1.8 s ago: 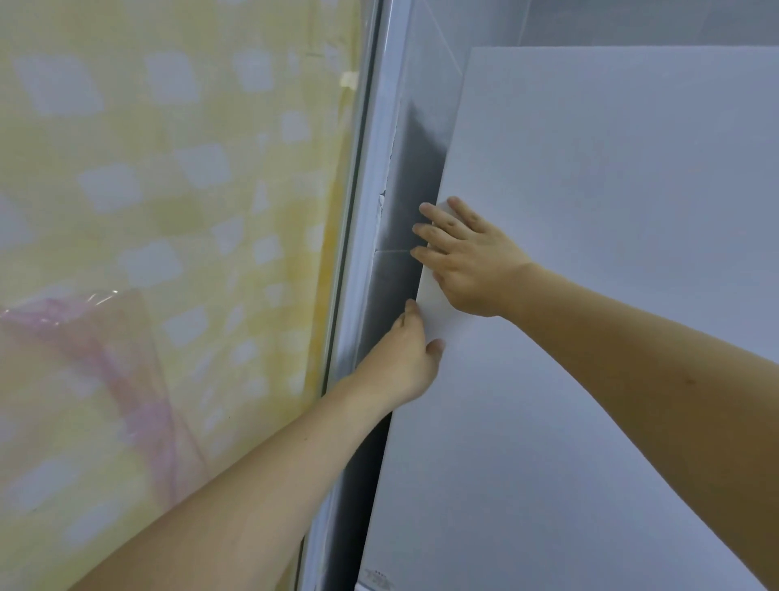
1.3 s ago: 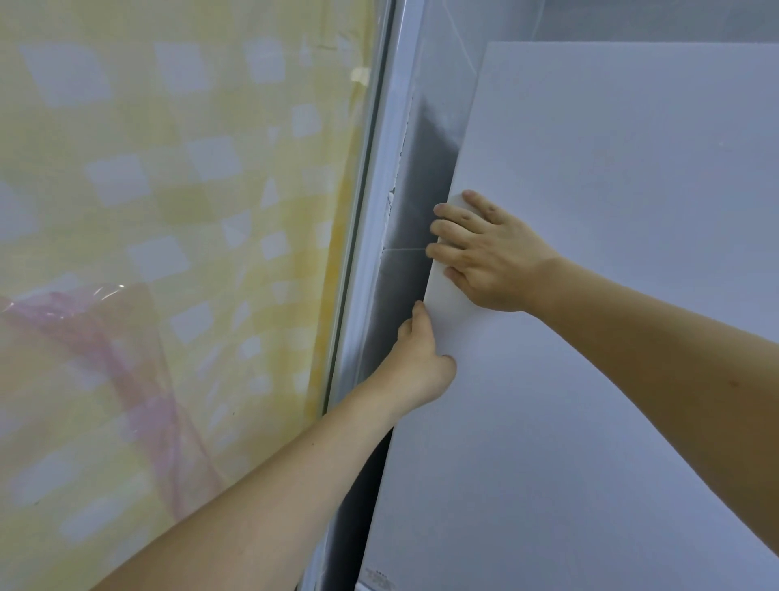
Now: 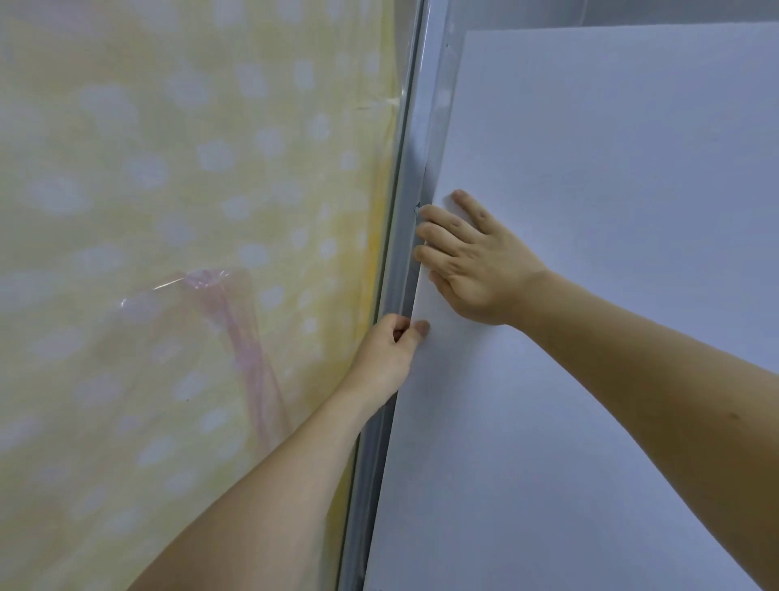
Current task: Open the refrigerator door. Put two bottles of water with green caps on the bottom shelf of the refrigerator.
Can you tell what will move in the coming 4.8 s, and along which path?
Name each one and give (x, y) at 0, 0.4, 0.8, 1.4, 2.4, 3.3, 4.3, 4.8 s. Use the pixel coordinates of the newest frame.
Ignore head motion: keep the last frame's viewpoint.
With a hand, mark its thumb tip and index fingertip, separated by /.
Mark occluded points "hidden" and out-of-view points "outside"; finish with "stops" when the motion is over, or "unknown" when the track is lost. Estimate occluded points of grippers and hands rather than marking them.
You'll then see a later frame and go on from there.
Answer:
white refrigerator door: (602, 317) (708, 387) outside hidden hidden hidden hidden hidden
left hand: (426, 315)/(420, 328) (433, 362)/(411, 372) (433, 449)/(420, 478) unknown
right hand: (435, 257)/(431, 247) (432, 275)/(416, 261) (467, 334)/(441, 302) unknown

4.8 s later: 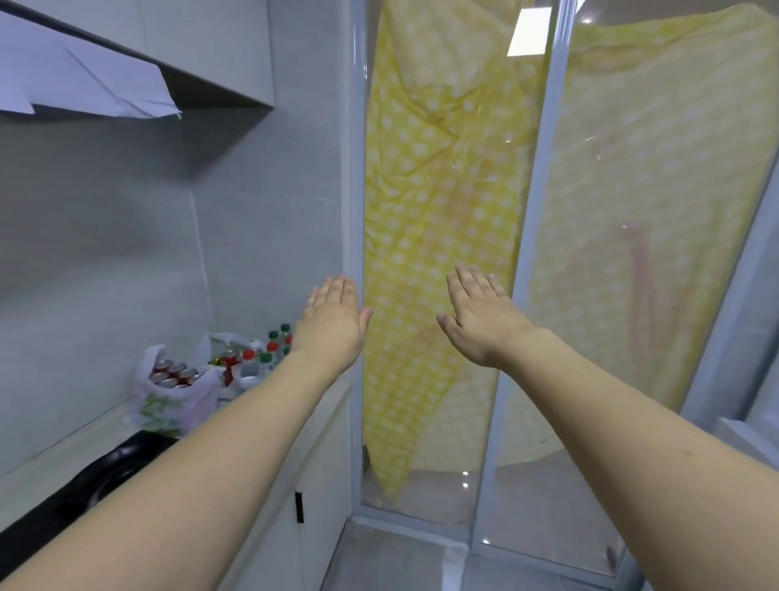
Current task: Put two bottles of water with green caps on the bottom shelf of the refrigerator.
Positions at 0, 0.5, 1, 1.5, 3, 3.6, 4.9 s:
green-capped water bottle: (265, 370) (265, 370) (265, 370) (265, 370) (269, 364) (233, 324) (141, 390)
green-capped water bottle: (291, 376) (291, 376) (291, 376) (291, 376) (289, 367) (267, 334) (161, 386)
left hand: (367, 305)/(346, 278) (313, 324)/(289, 302) (262, 345)/(242, 332) (248, 349)/(235, 347) (272, 349)/(264, 354) (221, 298)/(218, 303) (108, 352)/(110, 354)
right hand: (440, 307)/(453, 269) (380, 335)/(383, 305) (312, 350)/(312, 328) (292, 345)/(296, 329) (281, 348)/(281, 347) (251, 299)/(254, 303) (121, 352)/(133, 357)

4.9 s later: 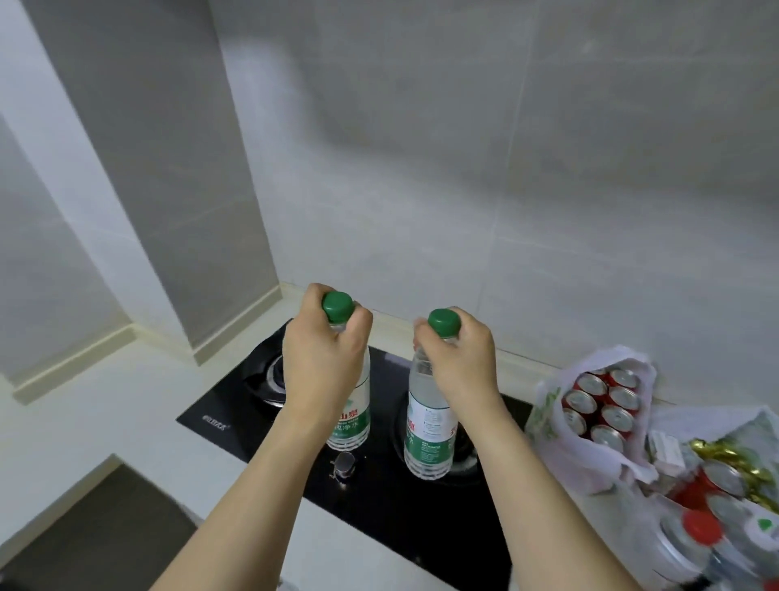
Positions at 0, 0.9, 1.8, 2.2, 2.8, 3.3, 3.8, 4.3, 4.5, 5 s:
green-capped water bottle: (348, 380) outside hidden hidden hidden hidden hidden hidden hidden hidden
green-capped water bottle: (433, 400) (167, 469) hidden hidden hidden hidden hidden hidden hidden hidden
left hand: (357, 309)/(349, 313) outside unknown
right hand: (417, 322)/(424, 338) (94, 396)/(120, 410) unknown

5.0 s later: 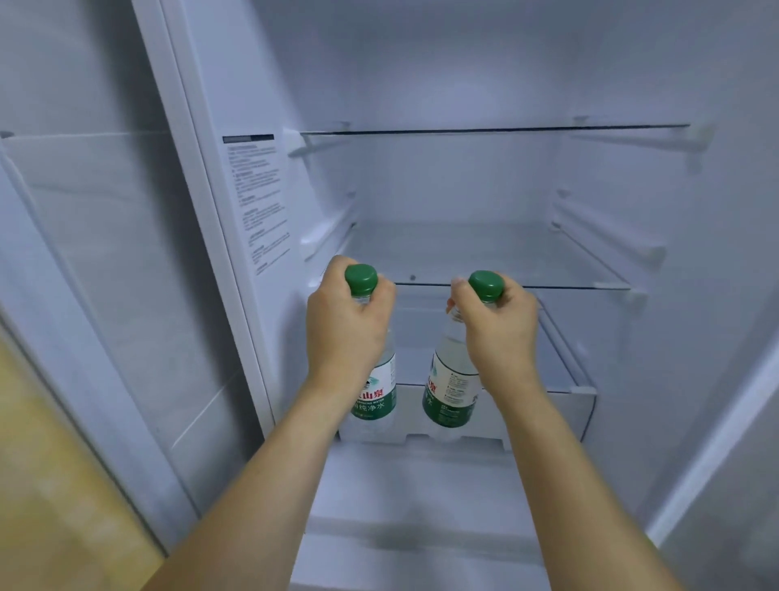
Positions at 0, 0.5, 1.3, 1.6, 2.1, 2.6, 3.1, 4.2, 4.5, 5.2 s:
green-capped water bottle: (371, 359) (370, 328) (363, 324) (365, 321) (372, 321) (367, 315) (371, 297) stops
green-capped water bottle: (458, 362) (439, 328) (427, 320) (426, 317) (421, 317) (411, 311) (406, 300) (397, 302) stops
left hand: (379, 277)/(369, 290) (375, 264)/(365, 274) (359, 271)/(352, 281) (365, 284)/(359, 284) (386, 310)/(379, 306) (378, 331)/(363, 303) (366, 316)/(361, 304) (370, 314)/(360, 299) (372, 314)/(360, 300) (367, 323)/(353, 310)
right hand: (457, 280)/(461, 299) (444, 266)/(449, 288) (436, 276)/(441, 285) (438, 286)/(441, 290) (433, 311)/(436, 300) (408, 333)/(425, 302) (404, 329)/(422, 303) (410, 318)/(411, 300) (410, 318)/(412, 300) (409, 336)/(409, 323)

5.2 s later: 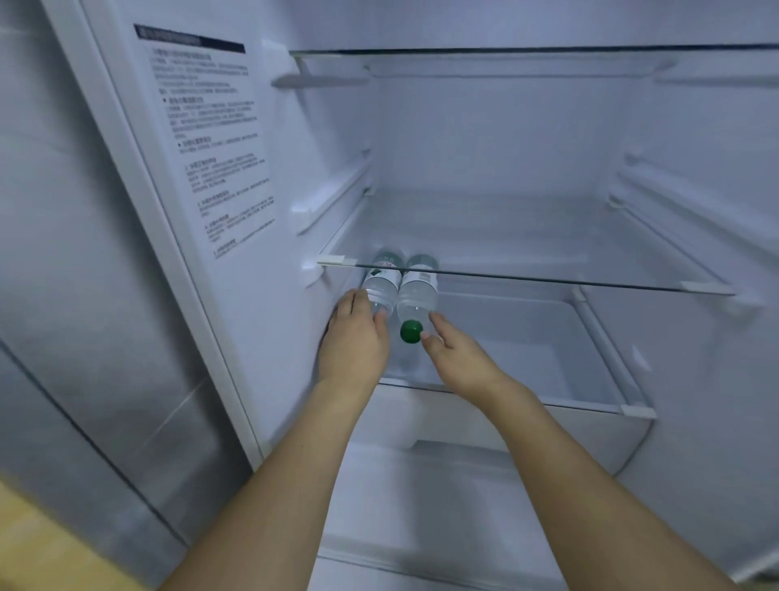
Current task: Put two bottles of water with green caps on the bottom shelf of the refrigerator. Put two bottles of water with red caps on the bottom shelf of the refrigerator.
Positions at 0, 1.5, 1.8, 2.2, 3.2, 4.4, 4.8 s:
green-capped water bottle: (382, 284) (374, 310) (374, 310) (374, 310) hidden hidden hidden
green-capped water bottle: (417, 294) (456, 333) (456, 333) hidden hidden hidden hidden
left hand: (376, 312)/(360, 294) (244, 462)/(212, 387) outside unknown
right hand: (426, 332)/(427, 314) (326, 453)/(340, 376) (181, 589)/(208, 458) unknown

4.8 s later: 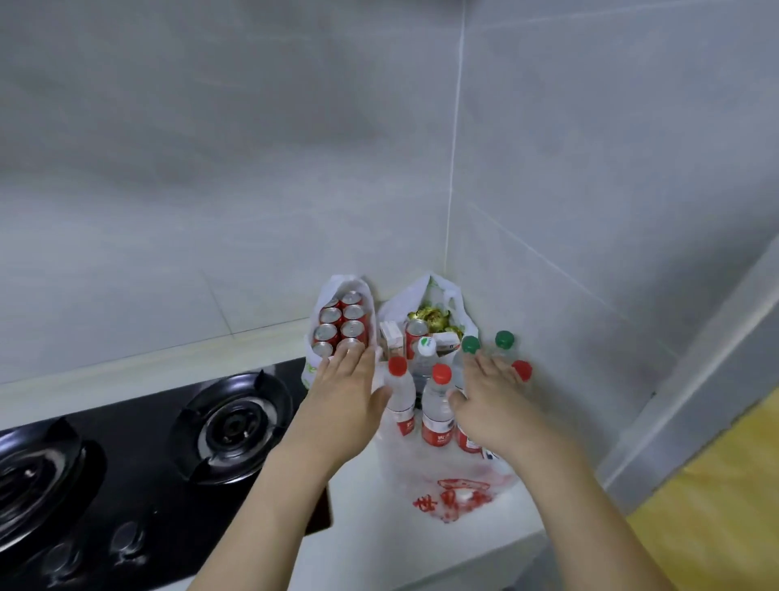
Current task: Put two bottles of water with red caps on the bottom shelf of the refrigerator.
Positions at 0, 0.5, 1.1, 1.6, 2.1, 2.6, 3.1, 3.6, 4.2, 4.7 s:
red-capped water bottle: (400, 397) (400, 397) (393, 371) (329, 317) (181, 362) (88, 381) outside hidden hidden hidden
red-capped water bottle: (438, 406) (438, 406) (430, 390) (412, 315) (305, 341) (212, 335) (61, 416) outside hidden hidden
left hand: (389, 377)/(372, 334) (404, 373)/(398, 350) (408, 353)/(398, 353) (339, 263)/(330, 267) (176, 251)/(172, 274) (67, 266)/(71, 291) outside unknown
right hand: (453, 381)/(467, 341) (431, 378)/(445, 366) (425, 362)/(436, 362) (399, 257)/(412, 259) (286, 240)/(295, 265) (163, 245)/(178, 266) outside unknown

